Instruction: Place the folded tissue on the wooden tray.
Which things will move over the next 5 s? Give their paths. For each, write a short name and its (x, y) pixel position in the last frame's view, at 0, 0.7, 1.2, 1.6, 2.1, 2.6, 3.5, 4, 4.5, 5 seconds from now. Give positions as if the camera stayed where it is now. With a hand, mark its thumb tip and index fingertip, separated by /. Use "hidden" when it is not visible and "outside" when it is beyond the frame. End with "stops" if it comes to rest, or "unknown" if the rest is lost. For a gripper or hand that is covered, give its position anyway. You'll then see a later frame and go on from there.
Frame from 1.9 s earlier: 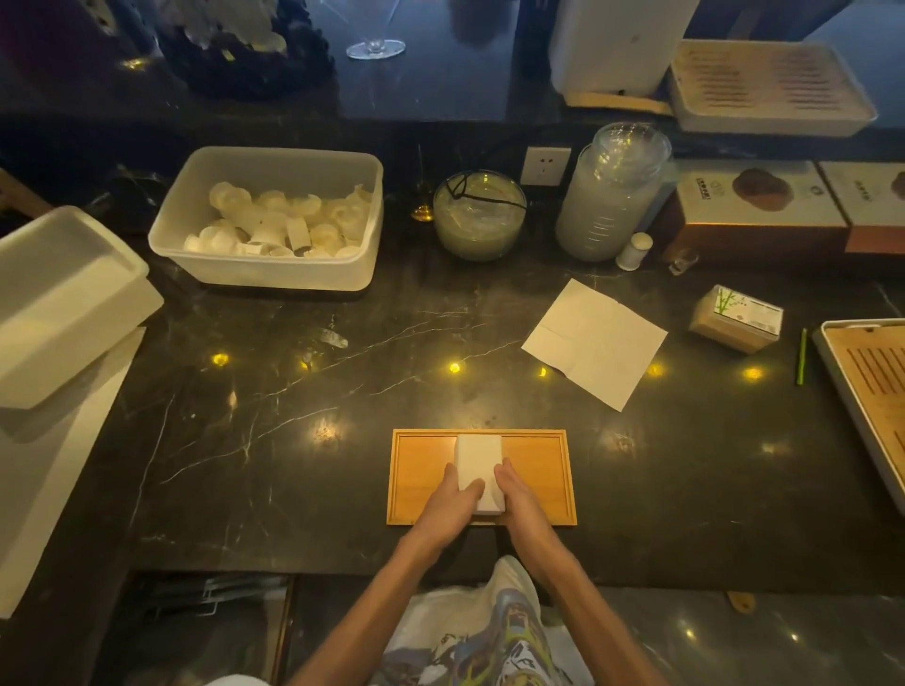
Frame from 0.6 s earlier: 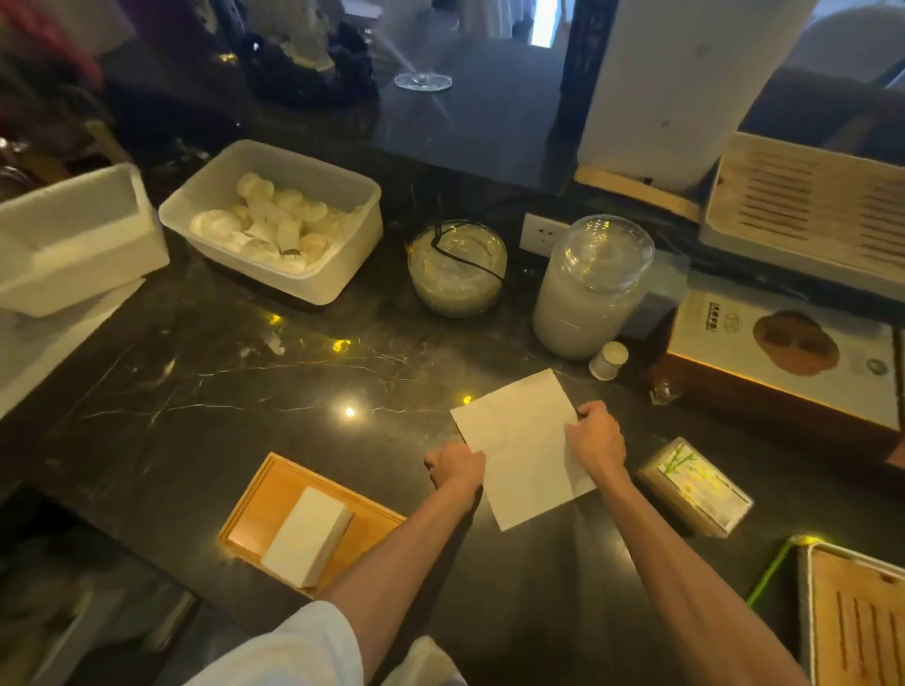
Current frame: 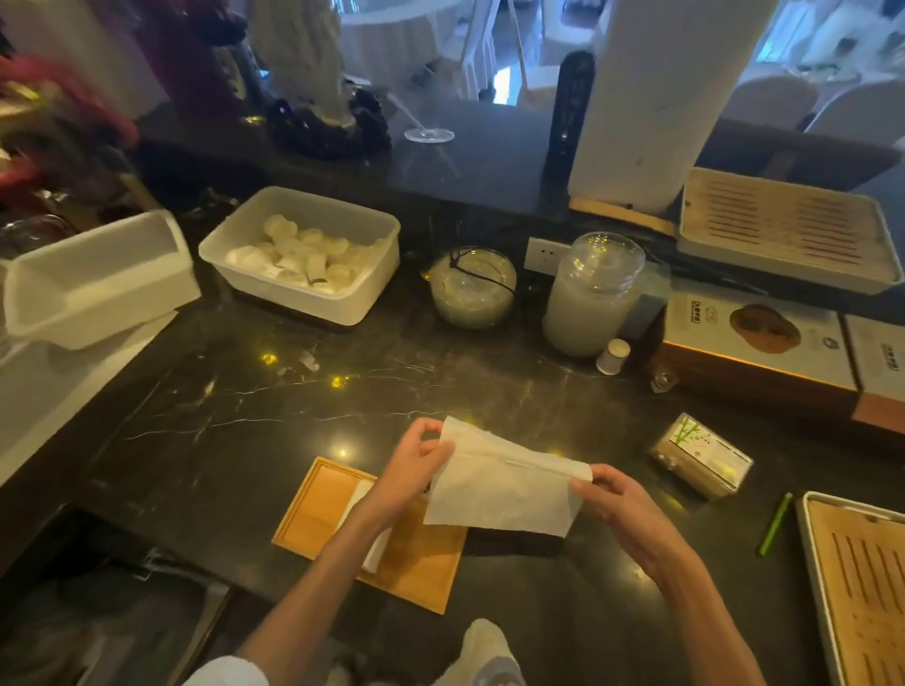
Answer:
white paper tissue: (506, 482) (337, 490) (302, 455) (255, 466) (268, 458) (259, 443) (283, 436) (286, 416) (300, 416) (281, 405)
left hand: (453, 440)/(451, 431) (277, 438)/(276, 460) (246, 402)/(270, 409) (278, 434)/(286, 435) (252, 415)/(270, 403) (245, 404)/(258, 391) (273, 410)/(294, 383) (268, 388)/(279, 364) (264, 374)/(280, 362) (272, 402)/(277, 380)
right hand: (568, 479)/(565, 476) (444, 491)/(409, 504) (345, 439)/(318, 430) (280, 417)/(276, 384) (315, 439)/(310, 436) (303, 420)/(307, 403) (348, 393)/(334, 364) (320, 399)/(322, 379) (355, 414)/(319, 416) (318, 379)/(338, 354)

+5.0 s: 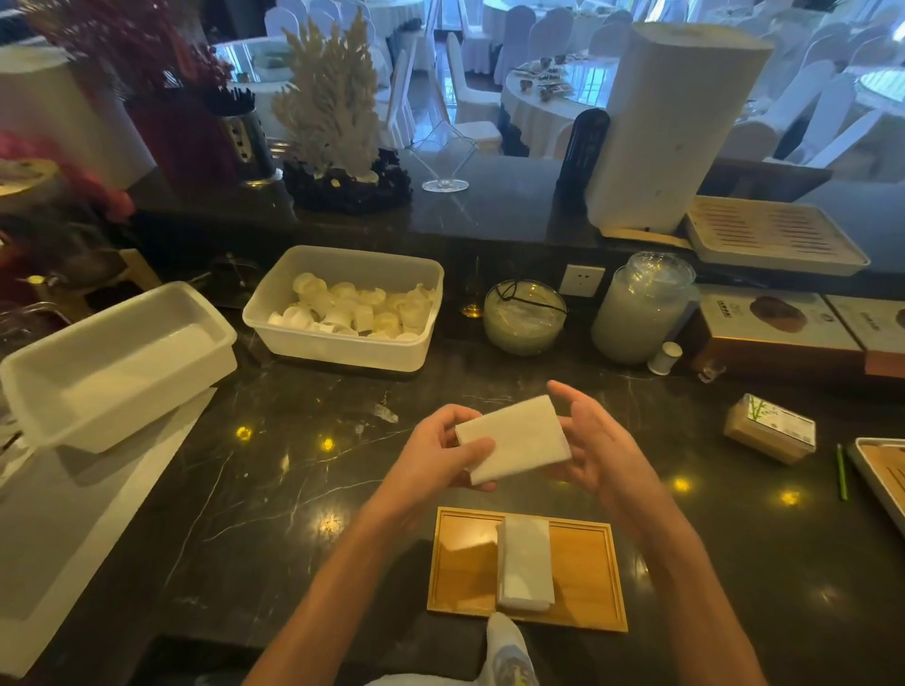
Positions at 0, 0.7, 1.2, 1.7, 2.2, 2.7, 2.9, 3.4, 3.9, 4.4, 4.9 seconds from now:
white paper tissue: (513, 440) (512, 471) (536, 555) (527, 559) (529, 557) (528, 557) (531, 559) (527, 560) (525, 562) (525, 562) (524, 553)
left hand: (496, 440)/(489, 419) (499, 464)/(504, 471) (519, 552)/(509, 550) (506, 550)/(500, 552) (523, 581)/(510, 544) (534, 588)/(510, 537) (522, 576)/(506, 521) (521, 590)/(513, 529) (517, 598)/(506, 527) (515, 564)/(492, 511) (456, 545)/(450, 534)
right hand: (562, 405)/(550, 382) (533, 466)/(526, 451) (556, 555)/(555, 541) (551, 557)/(549, 547) (559, 555)/(528, 548) (554, 553)/(533, 551) (552, 565)/(557, 522) (539, 589)/(534, 534) (540, 594)/(535, 536) (550, 571)/(551, 524) (614, 556)/(603, 552)

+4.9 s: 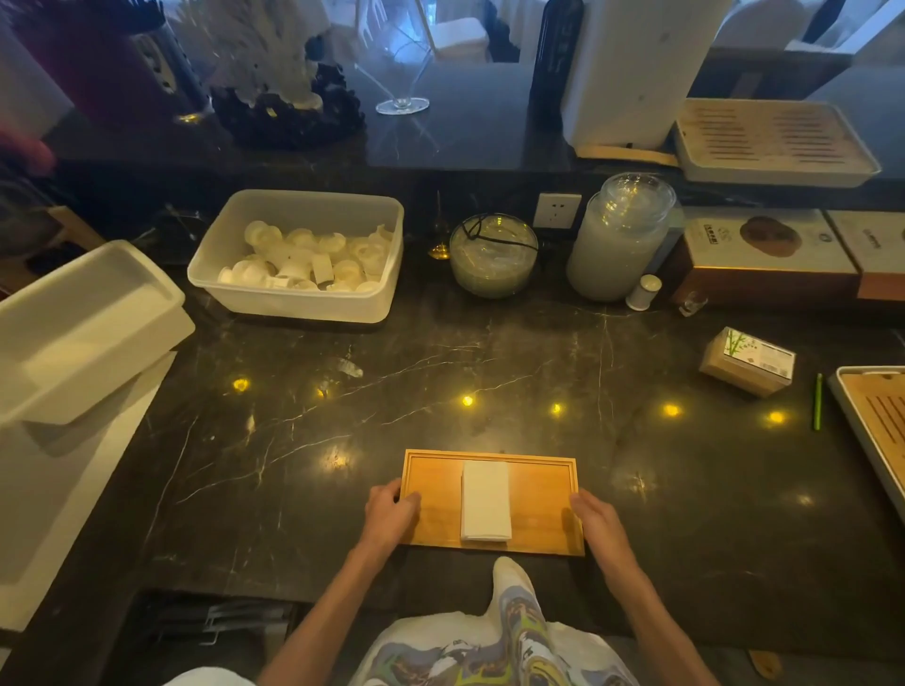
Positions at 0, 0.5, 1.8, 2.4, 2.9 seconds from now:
white paper tissue: (486, 499) (495, 456) (493, 335) (492, 330) (494, 327)
wooden tray: (491, 502) (498, 461) (494, 342) stops
stack of folded white tissues: (486, 505) (495, 463) (493, 342) stops
left hand: (418, 495)/(416, 484) (432, 482)/(425, 444) (469, 387)/(460, 353) (458, 392)/(460, 354) (437, 377)/(435, 373)
right hand: (573, 498)/(564, 494) (569, 480)/(578, 455) (522, 383)/(539, 351) (523, 390)/(529, 354) (536, 383)/(535, 366)

